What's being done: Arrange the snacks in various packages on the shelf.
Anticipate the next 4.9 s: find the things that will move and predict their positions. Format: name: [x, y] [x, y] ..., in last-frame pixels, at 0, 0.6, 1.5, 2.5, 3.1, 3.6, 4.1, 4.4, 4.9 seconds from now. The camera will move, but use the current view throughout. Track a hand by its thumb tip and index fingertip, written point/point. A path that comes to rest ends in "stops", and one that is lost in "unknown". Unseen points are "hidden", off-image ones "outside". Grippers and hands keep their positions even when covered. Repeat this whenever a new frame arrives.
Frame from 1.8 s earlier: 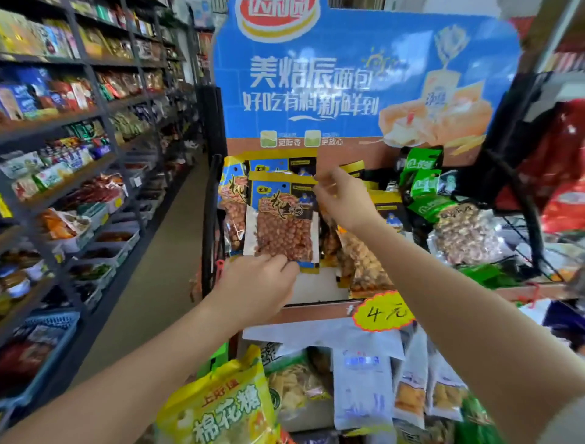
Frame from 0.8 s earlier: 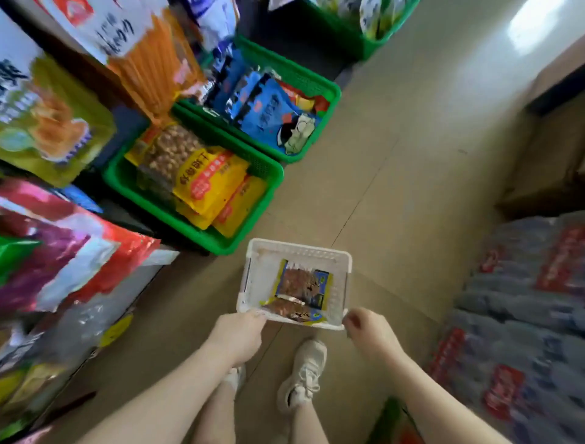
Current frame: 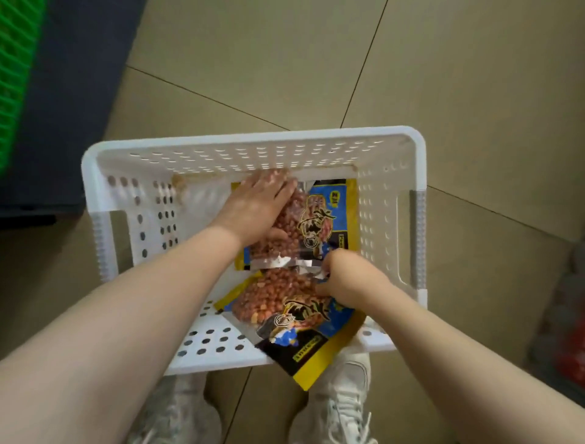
blue peanut packet: [297, 222] [209, 231] [143, 222] hidden hidden hidden hidden hidden hidden
blue peanut packet: [291, 316] [316, 220] [271, 227] hidden hidden hidden hidden hidden hidden
left hand: [286, 232]/[290, 173] [186, 251]/[174, 220] [111, 285]/[131, 225] unknown
right hand: [318, 283]/[327, 279] [293, 207]/[295, 210] [275, 244]/[275, 242] unknown

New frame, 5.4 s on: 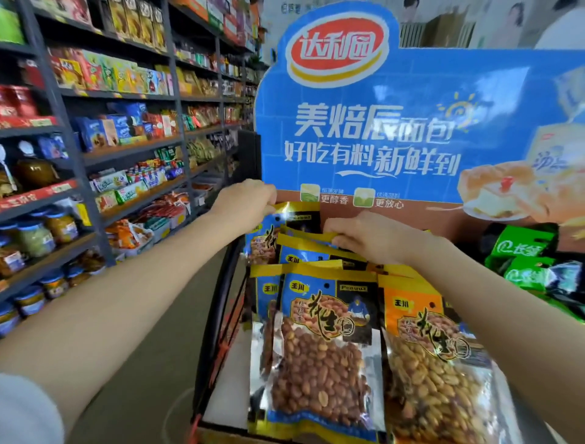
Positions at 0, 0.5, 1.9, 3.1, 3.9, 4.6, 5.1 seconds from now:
blue peanut packet: [265, 339] [265, 339] [265, 339] [271, 312] [248, 316] [248, 316] hidden
blue peanut packet: [323, 352] [323, 352] [323, 352] [322, 354] [312, 339] [301, 315] [295, 315]
blue peanut packet: [315, 256] [315, 256] [306, 249] hidden [315, 250] [315, 237] [311, 231]
blue peanut packet: [279, 229] [325, 197] [311, 212] [316, 209] stops
left hand: [271, 206]/[267, 204] [304, 192]/[309, 171] [289, 214]/[276, 209] [301, 244]/[298, 237] [298, 237]/[305, 224] [312, 225]/[304, 227] [330, 266]/[336, 255]
right hand: [331, 235]/[326, 235] [322, 223]/[320, 206] [338, 231]/[313, 217] [333, 272]/[325, 265] [309, 385]/[296, 314] [292, 360]/[280, 295] [328, 301]/[329, 285]

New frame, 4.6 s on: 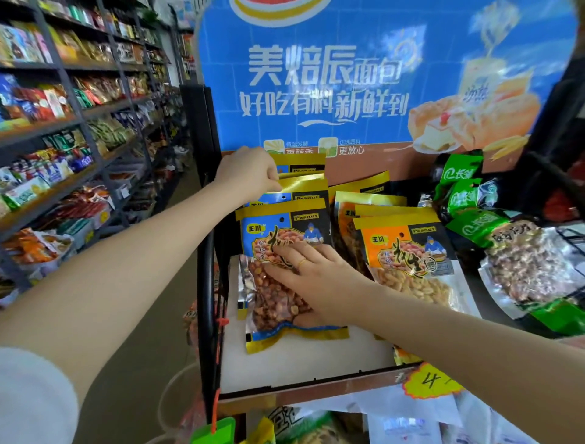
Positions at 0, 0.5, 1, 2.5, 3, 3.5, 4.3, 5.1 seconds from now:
orange peanut packet: [411, 275] [411, 275] [411, 275] [411, 275] [411, 275] [411, 275] [417, 284] [399, 266]
orange peanut packet: [366, 205] [366, 205] [375, 204] [385, 203] [375, 194] [373, 195] [356, 193] [354, 187]
orange peanut packet: [360, 186] [360, 186] [379, 180] [387, 188] [363, 166] [361, 168] [372, 163] [372, 163]
left hand: [282, 183]/[274, 187] [311, 218]/[314, 208] [347, 183]/[360, 170] [375, 196]/[367, 194] [359, 177]/[353, 174] [355, 177]/[348, 175] [434, 316]/[377, 249] [405, 299]/[347, 235]
right hand: [292, 316]/[265, 259] [320, 251]/[314, 237] [394, 224]/[395, 218] [394, 189]/[412, 196] [405, 154]/[394, 149] [404, 154]/[392, 147] [374, 198]/[377, 207] [370, 204]/[364, 202]

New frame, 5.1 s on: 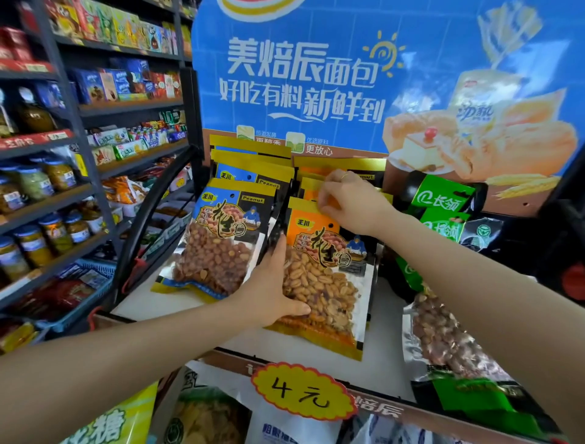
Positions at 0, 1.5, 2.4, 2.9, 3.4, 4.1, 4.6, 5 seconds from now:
orange peanut packet: [315, 188] [342, 199] stops
green and black peanut packet: [452, 339] [452, 339] [491, 335] [466, 332] [446, 331] [505, 350] [505, 338] [492, 343]
green and black peanut packet: [452, 229] [452, 229] [474, 226] [491, 234] [476, 229] [472, 244] [489, 239] [479, 231]
green and black peanut packet: [443, 197] [436, 193] [478, 195] [511, 197] [523, 206] stops
left hand: [314, 308]/[285, 229] [351, 290]/[335, 214] [508, 301]/[443, 230] [472, 307]/[436, 272] [443, 312]/[413, 261] [498, 324]/[437, 254] [510, 355]/[445, 255] [492, 375]/[430, 274]
right hand: [321, 207]/[321, 204] [465, 184]/[466, 168] [478, 210]/[473, 199] [497, 218]/[485, 194] [491, 270]/[483, 260] [490, 236]/[465, 230] [503, 255]/[502, 245] [475, 292]/[462, 251]

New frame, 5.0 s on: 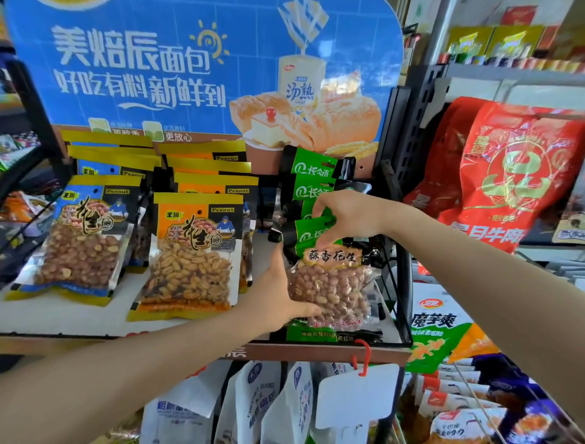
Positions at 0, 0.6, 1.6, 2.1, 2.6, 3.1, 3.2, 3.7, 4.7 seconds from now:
green and black peanut packet: [329, 282] [334, 278] [333, 282] [336, 287] [335, 279] [327, 277] [329, 274] [337, 279] [338, 290]
green and black peanut packet: [315, 192] [315, 192] [315, 192] [315, 192] [320, 194] [322, 201] [323, 190] [325, 204] [329, 212]
left hand: [325, 306]/[284, 236] [329, 300]/[293, 244] [330, 304]/[292, 242] [303, 249]/[302, 249] [318, 256]/[298, 242] [320, 295]/[288, 263] [323, 292]/[292, 267] [332, 303]/[287, 257] [279, 191]/[279, 205]
right hand: [314, 243]/[312, 213] [328, 236]/[337, 215] [307, 233]/[304, 215] [303, 240]/[301, 237] [327, 199]/[333, 206] [332, 182]/[332, 183] [331, 163]/[329, 163] [340, 189]/[353, 202] [344, 165]/[337, 159]

